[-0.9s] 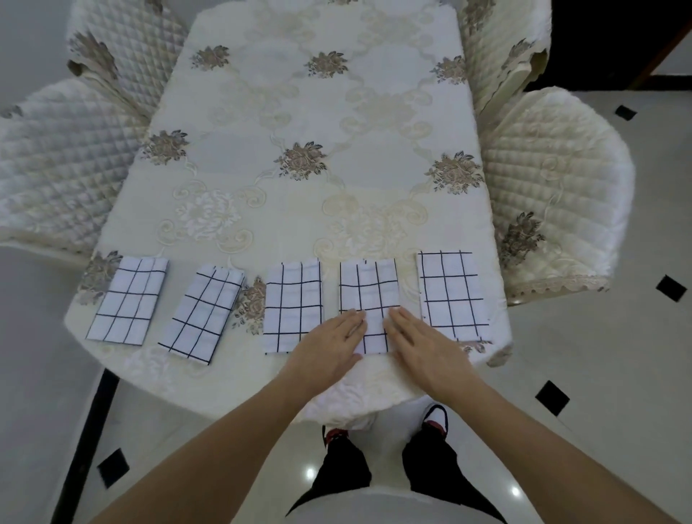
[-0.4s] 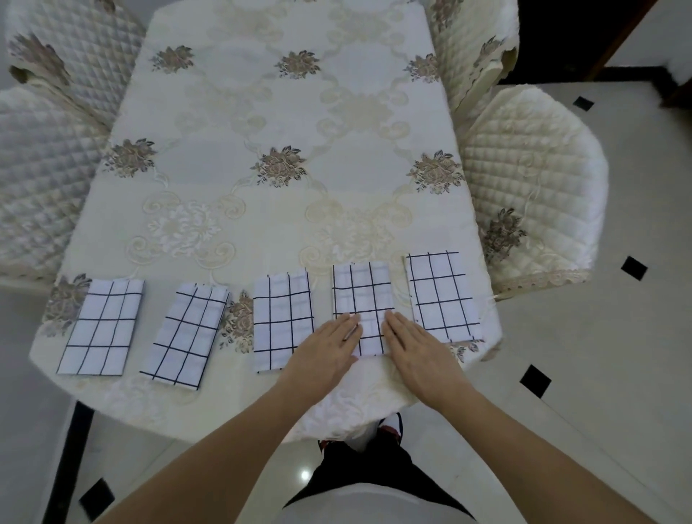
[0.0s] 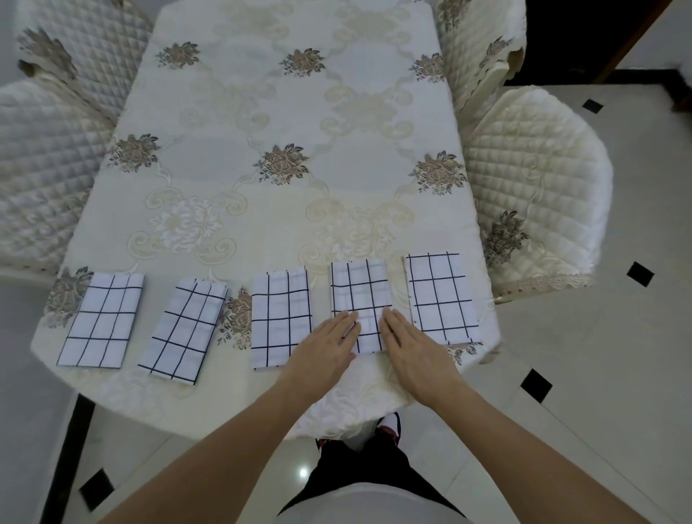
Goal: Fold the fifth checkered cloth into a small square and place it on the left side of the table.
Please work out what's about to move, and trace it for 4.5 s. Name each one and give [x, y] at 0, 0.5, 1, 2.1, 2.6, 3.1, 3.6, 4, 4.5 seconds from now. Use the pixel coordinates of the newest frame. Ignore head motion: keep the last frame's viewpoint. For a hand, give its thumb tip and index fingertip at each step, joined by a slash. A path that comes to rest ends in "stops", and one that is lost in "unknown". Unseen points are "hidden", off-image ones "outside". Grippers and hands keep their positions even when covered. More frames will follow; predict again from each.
folded white checkered cloth: [185, 330] [185, 330] [185, 330] [185, 330] [186, 328] [205, 321] [203, 320] [206, 319] [199, 322]
left hand: [349, 356]/[350, 326] [289, 373]/[282, 344] [269, 408]/[264, 366] [235, 398]/[232, 360] [150, 380]/[168, 360] [154, 422]/[181, 366] [167, 407]/[183, 361] [178, 396]/[186, 362] [80, 366]/[91, 342]
right hand: [399, 347]/[388, 322] [326, 371]/[313, 342] [305, 407]/[307, 358] [277, 399]/[285, 361] [193, 397]/[191, 366] [221, 387]/[215, 353] [212, 373]/[217, 344] [206, 384]/[220, 352] [128, 387]/[137, 356]

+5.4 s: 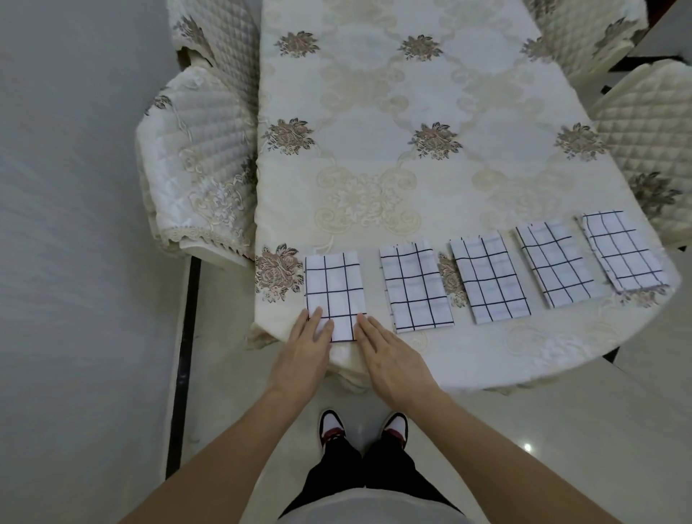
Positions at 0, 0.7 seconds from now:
right hand: [369, 358]/[363, 334] [371, 352]/[360, 318]

